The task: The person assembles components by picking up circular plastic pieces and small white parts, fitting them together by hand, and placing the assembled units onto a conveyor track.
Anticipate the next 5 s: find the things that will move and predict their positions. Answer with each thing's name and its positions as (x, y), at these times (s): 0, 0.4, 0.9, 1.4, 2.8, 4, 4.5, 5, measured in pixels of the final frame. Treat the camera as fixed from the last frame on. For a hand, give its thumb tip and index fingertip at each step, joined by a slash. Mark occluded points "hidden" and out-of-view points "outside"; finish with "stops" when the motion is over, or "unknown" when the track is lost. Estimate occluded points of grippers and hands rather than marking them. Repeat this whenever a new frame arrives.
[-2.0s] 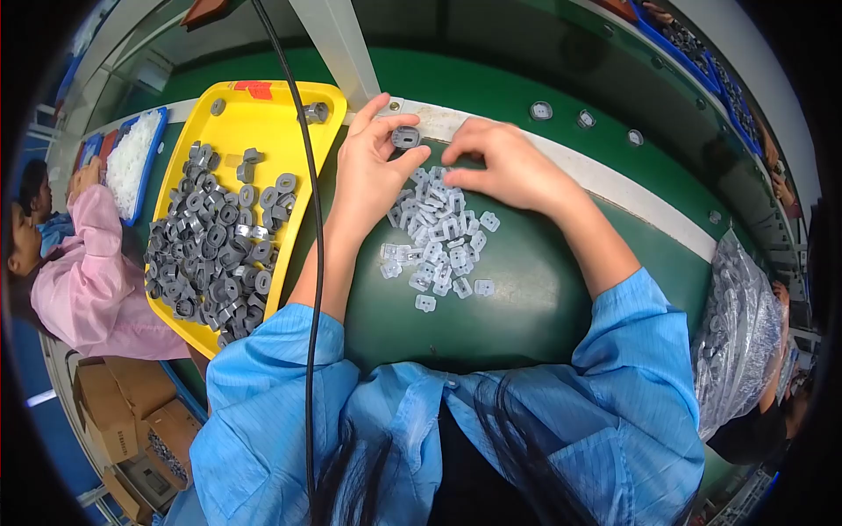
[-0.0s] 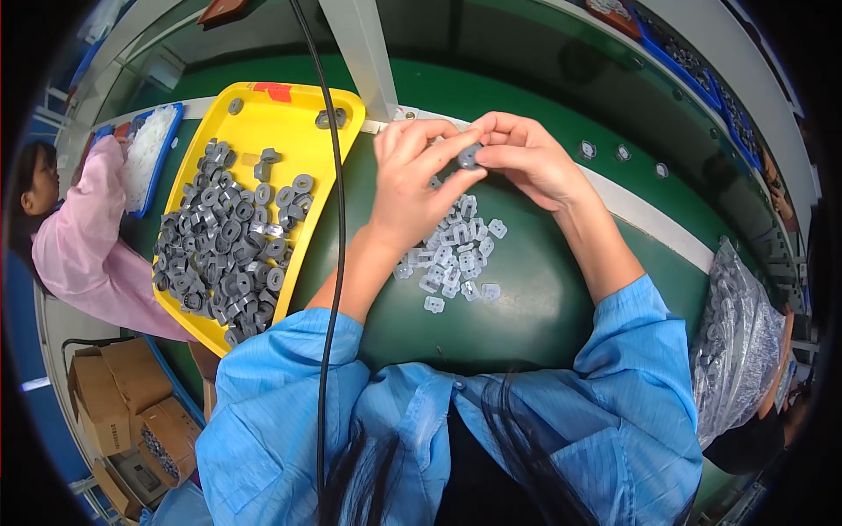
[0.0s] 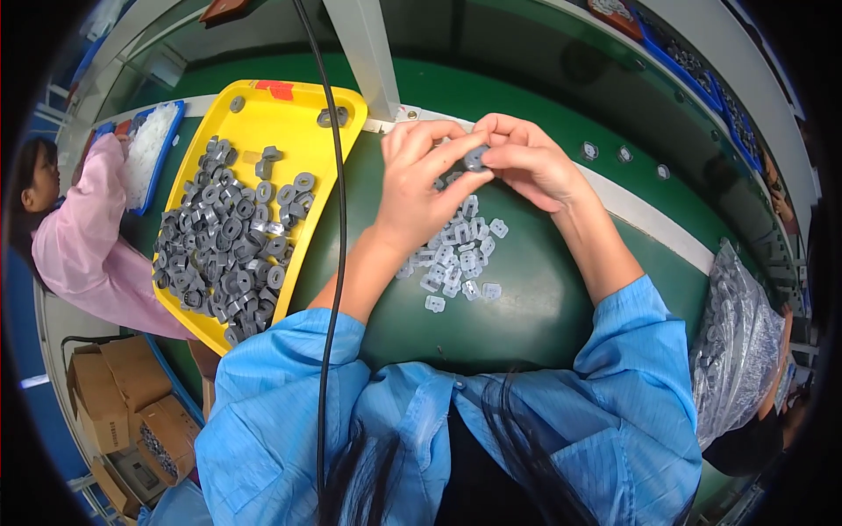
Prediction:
gray circular plastic piece: (476, 159) (533, 116) (580, 139) (650, 184) stops
gray circular plastic piece: (339, 116) (339, 116) (340, 117) (422, 116) (455, 141) (465, 145) (468, 155) (468, 146)
gray circular plastic piece: (325, 118) (325, 122) (326, 126) (421, 140) (439, 162) (423, 152) (424, 148) (432, 165)
small white plastic insert: hidden hidden hidden (466, 164) hidden (458, 144) (461, 151) hidden
left hand: (481, 178)/(481, 143) (385, 133)/(384, 114) (342, 128)/(338, 103) (401, 113)/(422, 102) (441, 134)/(455, 146) (447, 135)/(455, 131) (445, 133)/(451, 138) (439, 134)/(452, 138)
right hand: (481, 152)/(471, 140) (531, 116)/(536, 101) (509, 121)/(505, 112) (477, 169)/(463, 153) (459, 138)/(463, 135) (484, 126)/(469, 122) (467, 150)/(461, 136) (467, 143)/(465, 128)

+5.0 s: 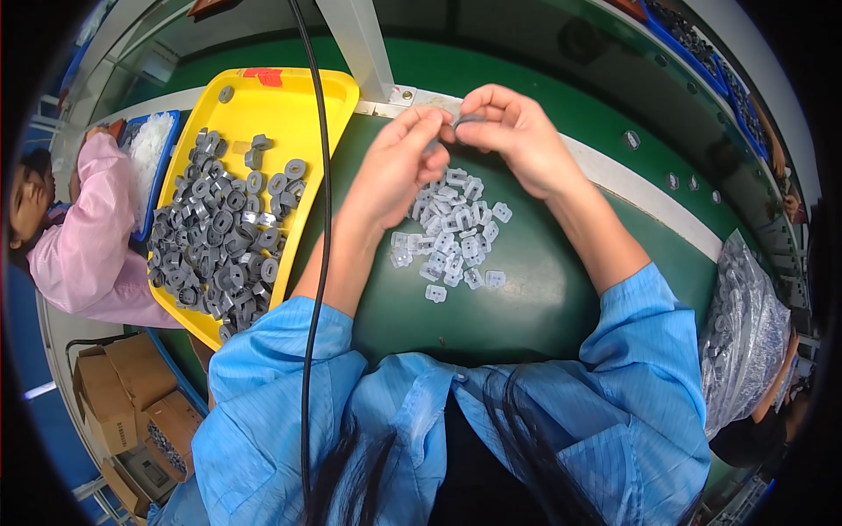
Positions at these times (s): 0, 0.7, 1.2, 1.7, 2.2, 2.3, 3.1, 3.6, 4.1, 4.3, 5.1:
gray circular plastic piece: (468, 124) (643, 155) stops
gray circular plastic piece: (430, 146) (438, 125) (449, 122) (450, 125) (466, 142) (472, 153) (458, 135) (465, 145) (473, 155) (529, 94) (562, 96)
small white plastic insert: hidden (471, 189) (453, 124) (450, 125) (467, 144) (473, 156) (465, 134) hidden hidden hidden hidden
left hand: (437, 114)/(451, 118) (444, 134)/(442, 108) (459, 140)/(449, 109) (465, 142)/(455, 110) (472, 156)/(476, 123) (471, 168)/(482, 135) (464, 153)/(474, 116) (489, 204)/(500, 166) (500, 163)/(506, 120) (304, 109)/(325, 68) (277, 120)/(275, 81)
right hand: (468, 122)/(465, 108) (477, 198)/(479, 183) (467, 123)/(469, 119) (460, 122)/(460, 106) (473, 136)/(469, 136) (479, 151)/(473, 149) (476, 136)/(465, 118) (497, 186)/(488, 162) (508, 133)/(486, 108) (536, 97)/(531, 82) (489, 164)/(483, 151)

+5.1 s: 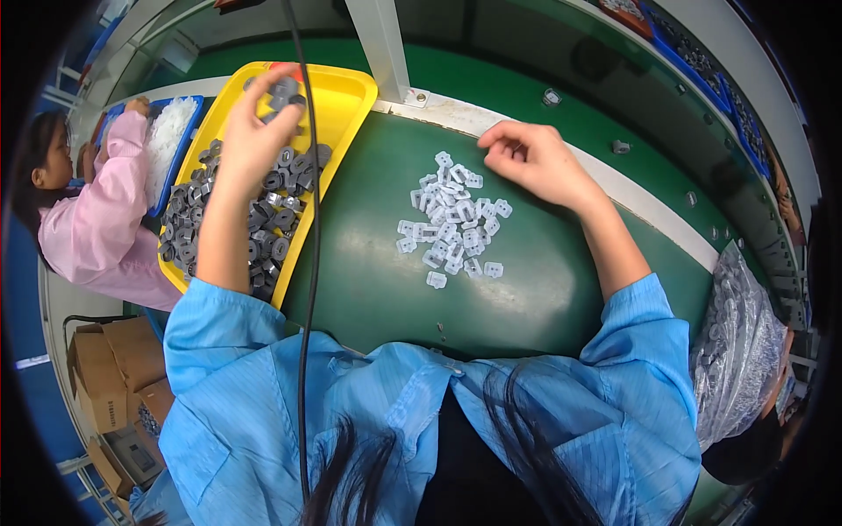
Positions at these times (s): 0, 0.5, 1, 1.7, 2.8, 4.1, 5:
gray circular plastic piece: (284, 89) (434, 116) (431, 118) (449, 114) (480, 132) hidden (602, 129)
gray circular plastic piece: hidden (410, 117) (405, 115) (427, 113) hidden (458, 170) (454, 122)
small white plastic insert: hidden (474, 151) (490, 163) (481, 172) (478, 137) hidden hidden
small white plastic insert: hidden hidden hidden hidden (493, 184) (493, 184) (480, 134)
left hand: (299, 109)/(299, 74) (441, 112)/(448, 99) (442, 130)/(445, 108) (463, 128)/(455, 97) (485, 149)/(486, 117) (463, 202)/(458, 168) (467, 143)/(460, 113)
right hand: (493, 164)/(488, 152) (490, 166)/(483, 145) (509, 148)/(508, 139) (491, 165)/(518, 165) (482, 129)/(478, 125) (546, 113)/(554, 103) (484, 139)/(491, 140)

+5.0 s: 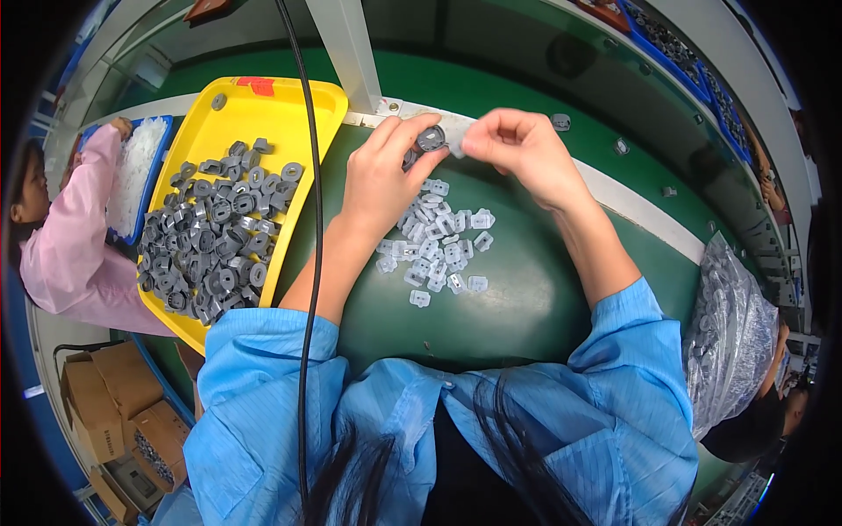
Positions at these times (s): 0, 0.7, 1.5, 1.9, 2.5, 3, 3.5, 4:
gray circular plastic piece: (430, 138) (442, 159) (499, 108) (600, 147) stops
gray circular plastic piece: hidden hidden (396, 152) (400, 136) (408, 150) (425, 155) (445, 158) (452, 136)
gray circular plastic piece: hidden hidden (393, 193) (376, 179) hidden hidden (431, 162) (430, 148)
small white plastic insert: (457, 145) (445, 159) (501, 108) hidden hidden hidden hidden hidden
small white plastic insert: hidden hidden hidden hidden hidden (436, 146) (449, 156) (455, 136)
left hand: (444, 153)/(435, 123) (459, 166)/(455, 132) (406, 151)/(404, 123) (392, 123)/(403, 116) (431, 153)/(412, 127) (444, 161)/(439, 126) (451, 170)/(456, 130) (453, 160)/(445, 120)
right hand: (461, 149)/(468, 150) (449, 147)/(444, 143) (498, 107)/(498, 96) (461, 165)/(460, 155) (456, 188)/(463, 182) (440, 151)/(446, 150) (457, 152)/(455, 153) (458, 141)/(457, 124)

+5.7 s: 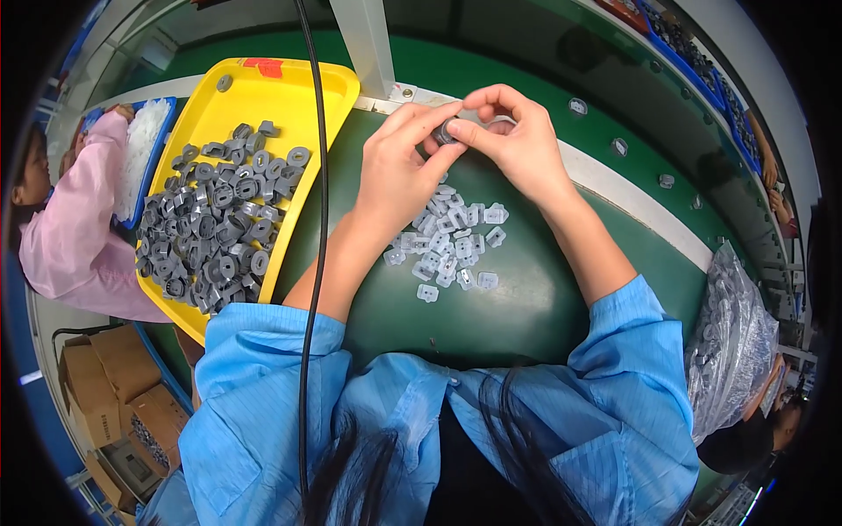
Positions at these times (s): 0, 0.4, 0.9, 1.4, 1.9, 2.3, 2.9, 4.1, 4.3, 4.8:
gray circular plastic piece: (445, 131) (461, 155) (453, 148) (453, 168) (455, 143) (516, 106) (538, 107) (573, 123) stops
gray circular plastic piece: hidden hidden hidden hidden hidden hidden (404, 129) (443, 132) stops
left hand: (463, 151)/(462, 109) (467, 172)/(470, 138) (473, 164)/(466, 130) (471, 184)/(473, 151) (464, 162)/(466, 125) (422, 159)/(440, 99) (426, 141)/(421, 115) (457, 151)/(444, 117) (456, 148)/(437, 119) (460, 150)/(445, 119)
right hand: (455, 128)/(459, 122) (467, 149)/(464, 143) (458, 143)/(450, 136) (464, 165)/(457, 161) (474, 128)/(454, 117) (515, 109)/(521, 96) (543, 98)/(548, 86) (457, 140)/(462, 138) (456, 134)/(458, 134) (452, 135)/(454, 128)

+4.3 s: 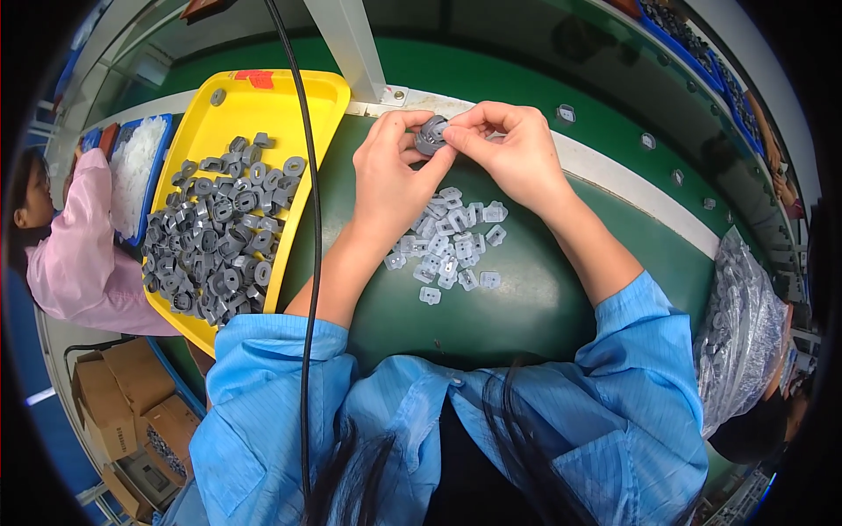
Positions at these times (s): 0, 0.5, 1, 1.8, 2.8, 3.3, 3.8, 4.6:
gray circular plastic piece: (435, 130) (439, 136) (451, 142) (465, 148) (554, 102) stops
gray circular plastic piece: (424, 142) (427, 148) (437, 148) (444, 150) (423, 138) (439, 142) (457, 156) (456, 152)
small white plastic insert: (437, 129) (439, 134) (453, 140) (465, 148) hidden hidden hidden hidden
left hand: (450, 146)/(430, 118) (455, 148)/(437, 117) (458, 156)/(453, 123) (462, 163)/(466, 123) (446, 153)/(427, 124) (456, 153)/(438, 130) (467, 171)/(460, 146) (463, 166)/(453, 139)
right hand: (449, 132)/(452, 132) (445, 133)/(447, 126) (456, 130)/(451, 132) (468, 139)/(463, 126) (450, 146)/(464, 154) (442, 138)/(452, 145) (462, 148)/(459, 148) (463, 148)/(452, 131)

